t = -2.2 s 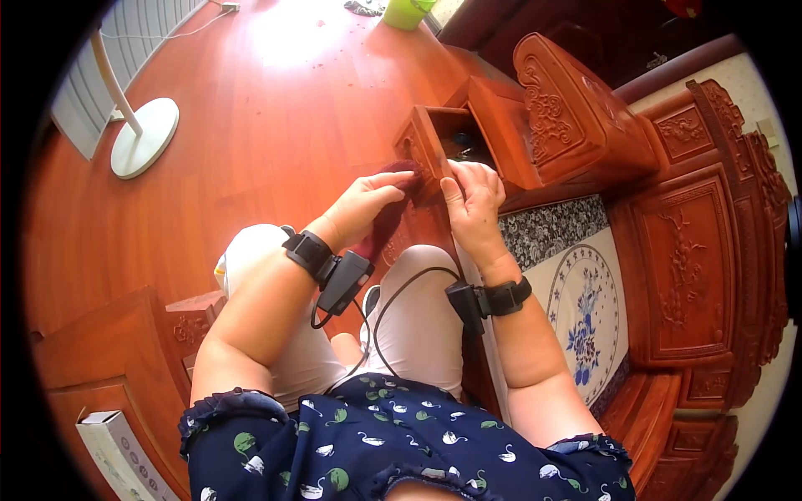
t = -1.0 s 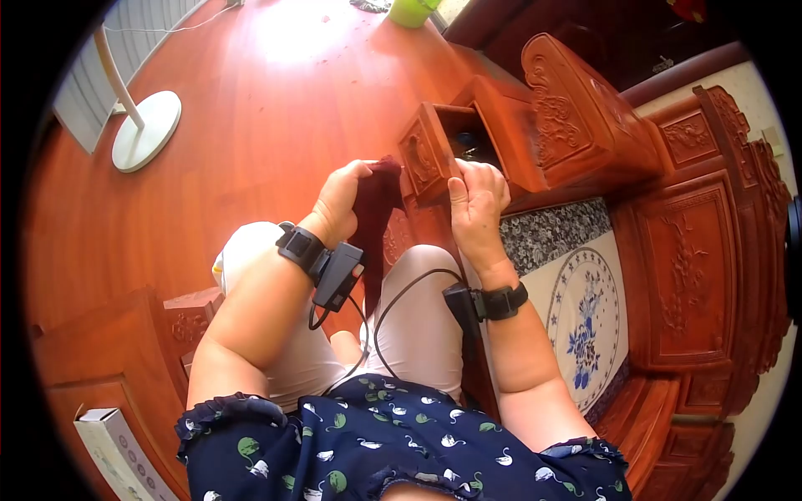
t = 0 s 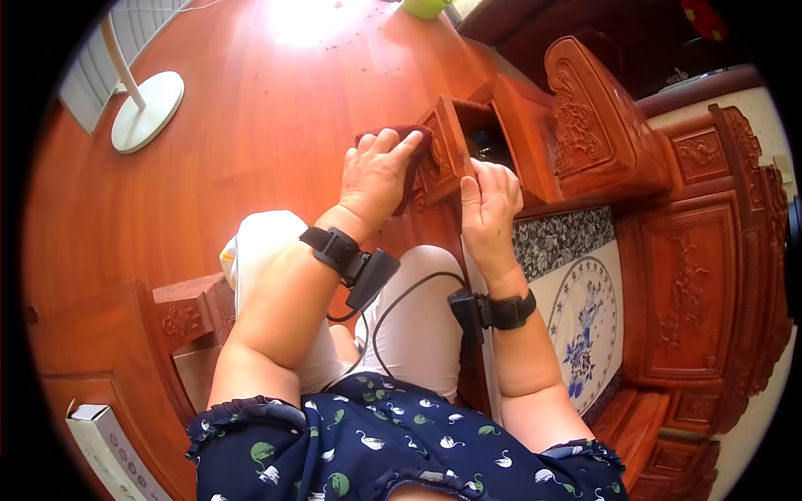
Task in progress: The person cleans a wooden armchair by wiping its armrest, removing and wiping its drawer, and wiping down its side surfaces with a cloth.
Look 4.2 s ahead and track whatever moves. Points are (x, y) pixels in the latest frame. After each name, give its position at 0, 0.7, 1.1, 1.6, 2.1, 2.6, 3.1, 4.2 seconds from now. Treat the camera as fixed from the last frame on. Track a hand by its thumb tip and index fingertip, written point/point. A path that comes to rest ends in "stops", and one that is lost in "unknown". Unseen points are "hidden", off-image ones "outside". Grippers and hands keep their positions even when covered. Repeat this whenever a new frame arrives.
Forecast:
dark red cloth: (409, 153) (379, 204) (380, 187) (388, 194) (408, 169) (413, 164) (408, 176) (411, 174)
left hand: (405, 157)/(416, 133) (370, 149)/(385, 146) (375, 140)/(394, 140) (410, 169)/(403, 160) (423, 142)/(411, 132) (424, 136)/(417, 124) (407, 138)/(399, 130) (410, 136)/(408, 134)
right hand: (464, 179)/(466, 162) (473, 180)/(479, 152) (392, 203)/(394, 189) (430, 194)/(431, 173) (449, 179)/(468, 146) (450, 183)/(464, 150) stops

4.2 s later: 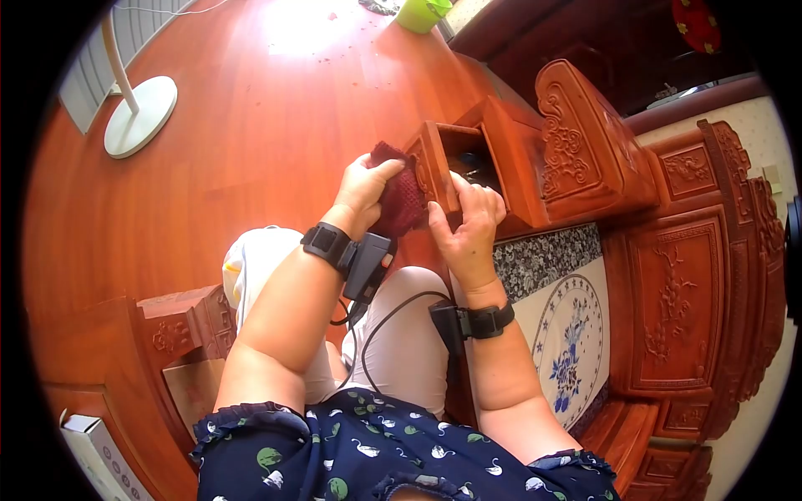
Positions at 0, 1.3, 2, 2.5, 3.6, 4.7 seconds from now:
dark red cloth: (400, 197) (395, 184) (394, 216) (400, 197) (406, 193) (407, 180)
left hand: (400, 159)/(398, 156) (405, 164)/(400, 156) (410, 196)/(416, 194) (408, 187)/(412, 182) (405, 196)/(417, 183) (398, 177)/(414, 160)

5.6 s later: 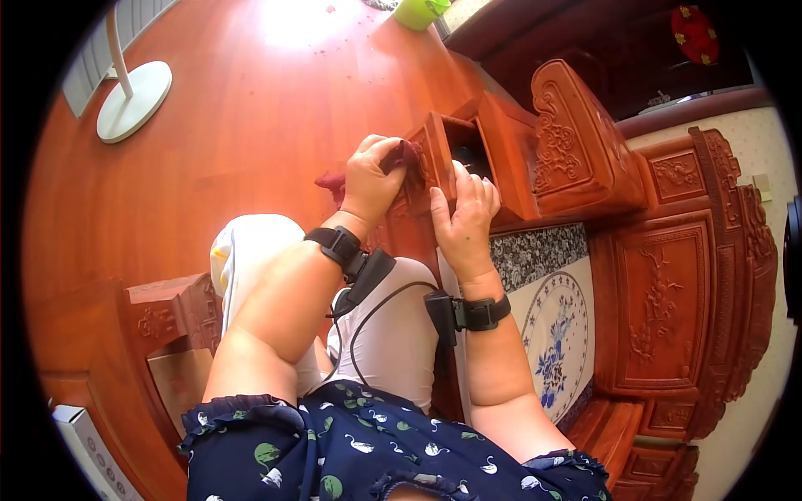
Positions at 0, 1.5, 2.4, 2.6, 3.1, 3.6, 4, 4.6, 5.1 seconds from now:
dark red cloth: (399, 160) (406, 164) (386, 148) (436, 87) (379, 146) (406, 162) (433, 166) (417, 159) (435, 136)
left hand: (405, 153)/(404, 140) (414, 151)/(402, 140) (388, 105)/(380, 106) (448, 86)/(445, 78) (378, 103)/(379, 103) (412, 140)/(412, 141) (448, 181)/(445, 174) (415, 123)/(419, 124) (440, 157)/(441, 144)
right hand: (434, 192)/(454, 161) (435, 193)/(452, 165) (438, 194)/(459, 164) (440, 194)/(462, 164) (439, 196)/(458, 157) (462, 192)/(458, 172) (492, 183)/(488, 161) stops

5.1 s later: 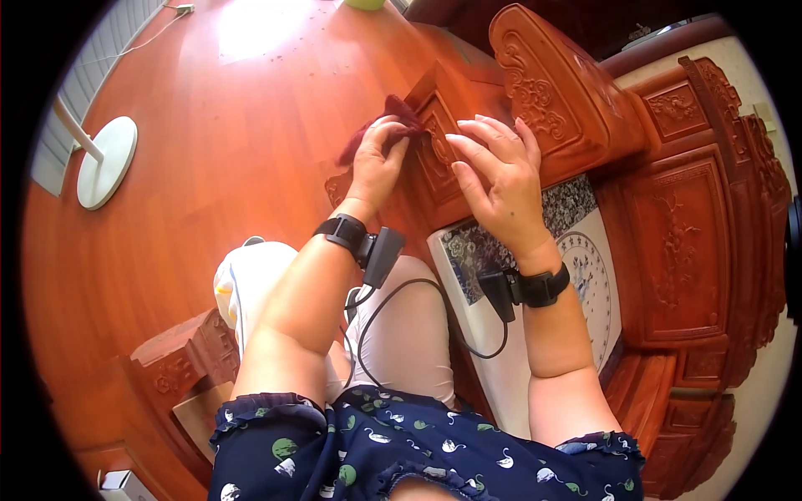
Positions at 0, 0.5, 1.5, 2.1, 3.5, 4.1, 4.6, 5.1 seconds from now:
dark red cloth: (395, 121) (389, 120) (424, 190) (387, 130) (395, 192) (293, 273) (301, 332) (322, 324)
low peach-colored stool: (335, 361) (335, 361) (335, 361) (335, 361) (335, 361) (335, 361) (349, 383) (365, 442)
left hand: (407, 143)/(404, 128) (390, 134)/(385, 125) (423, 210)/(428, 200) (398, 146)/(394, 136) (402, 198)/(403, 189) (330, 291)/(321, 299) (341, 372)/(335, 374) (337, 347)/(332, 343)
right hand: (462, 164)/(457, 142) (462, 176)/(459, 158) (461, 177)/(459, 162) (462, 176)/(459, 162) (522, 338)/(528, 308) (519, 347)/(524, 317) (516, 349)/(524, 321) (521, 354)/(525, 327)

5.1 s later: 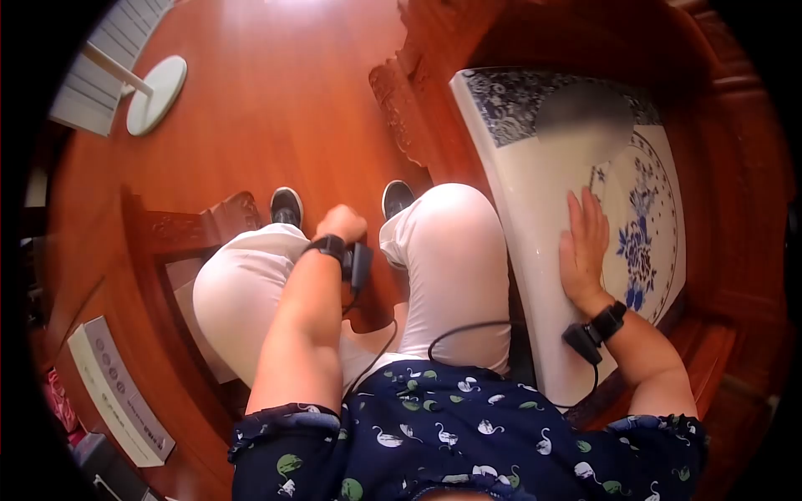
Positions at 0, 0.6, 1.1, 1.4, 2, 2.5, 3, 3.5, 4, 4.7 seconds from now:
dark red cloth: (349, 205) (381, 168) (385, 156) (406, 149) (359, 151) (83, 292) (134, 335) stops
left hand: (357, 222)/(355, 221) (363, 135)/(376, 145) (374, 129)/(385, 138) (394, 109)/(424, 117) (229, 229)/(270, 160) outside/(200, 495) outside outside/(339, 483) outside outside
right hand: (567, 235)/(572, 196) (564, 238)/(572, 201) (563, 231)/(572, 196) (560, 260)/(588, 196) (414, 171)/(395, 117) unknown

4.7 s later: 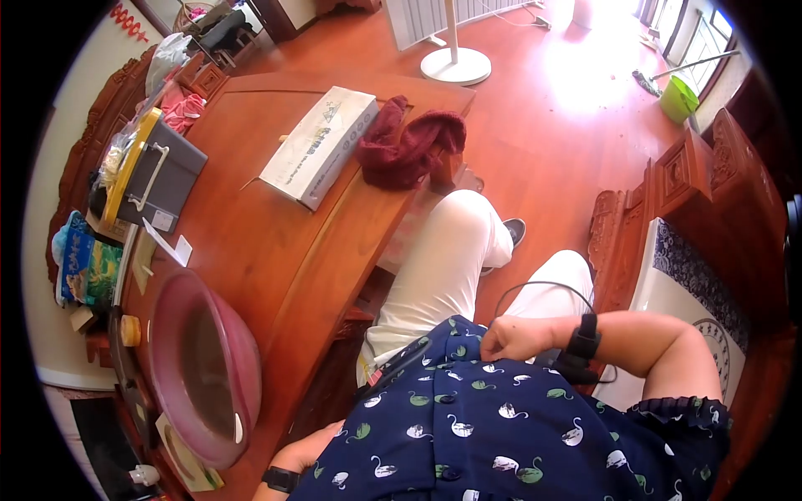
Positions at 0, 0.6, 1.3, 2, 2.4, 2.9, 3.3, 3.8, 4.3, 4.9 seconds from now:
dark red cloth: (407, 147) (407, 147) (420, 142) (605, 210) (580, 279) (581, 302) (583, 300) (588, 296) (598, 274) (589, 284)
left hand: (351, 458)/(355, 430) (386, 296)/(385, 278) (382, 178)/(390, 145) (617, 189)/(614, 197) (584, 271)/(584, 271) (580, 316)/(578, 316) (584, 319)/(572, 313) (588, 315)/(580, 306) (606, 275)/(593, 276) (596, 306)/(586, 304)
right hand: (489, 363)/(488, 365) (534, 310)/(533, 312) (700, 336)/(695, 327) (701, 265)/(687, 245) (699, 262)/(685, 241) (695, 253)/(684, 237) (693, 256)/(683, 240) (695, 257)/(684, 238) (691, 257)/(680, 238) (666, 235)/(660, 231)

